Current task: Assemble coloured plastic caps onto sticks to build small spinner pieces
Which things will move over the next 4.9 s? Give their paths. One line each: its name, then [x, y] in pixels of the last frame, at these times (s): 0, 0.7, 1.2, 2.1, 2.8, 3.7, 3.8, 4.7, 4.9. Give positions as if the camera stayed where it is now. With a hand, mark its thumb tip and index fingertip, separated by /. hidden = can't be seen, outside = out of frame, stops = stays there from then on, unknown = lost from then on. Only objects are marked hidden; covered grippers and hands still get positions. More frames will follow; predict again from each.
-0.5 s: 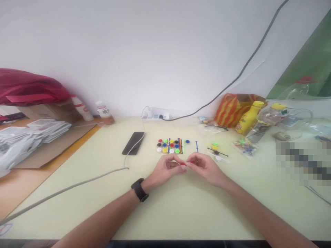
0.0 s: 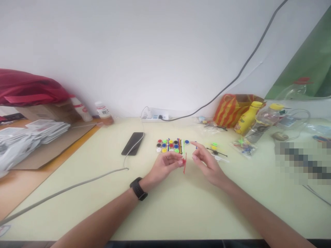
right hand: [194, 157]/[190, 148] [188, 164]/[191, 163] [195, 155]/[192, 143] [187, 167]/[189, 163] [192, 163]/[192, 144] [189, 164]/[190, 159] [190, 161]/[189, 154] [192, 157]/[189, 150] [195, 154]/[200, 169]

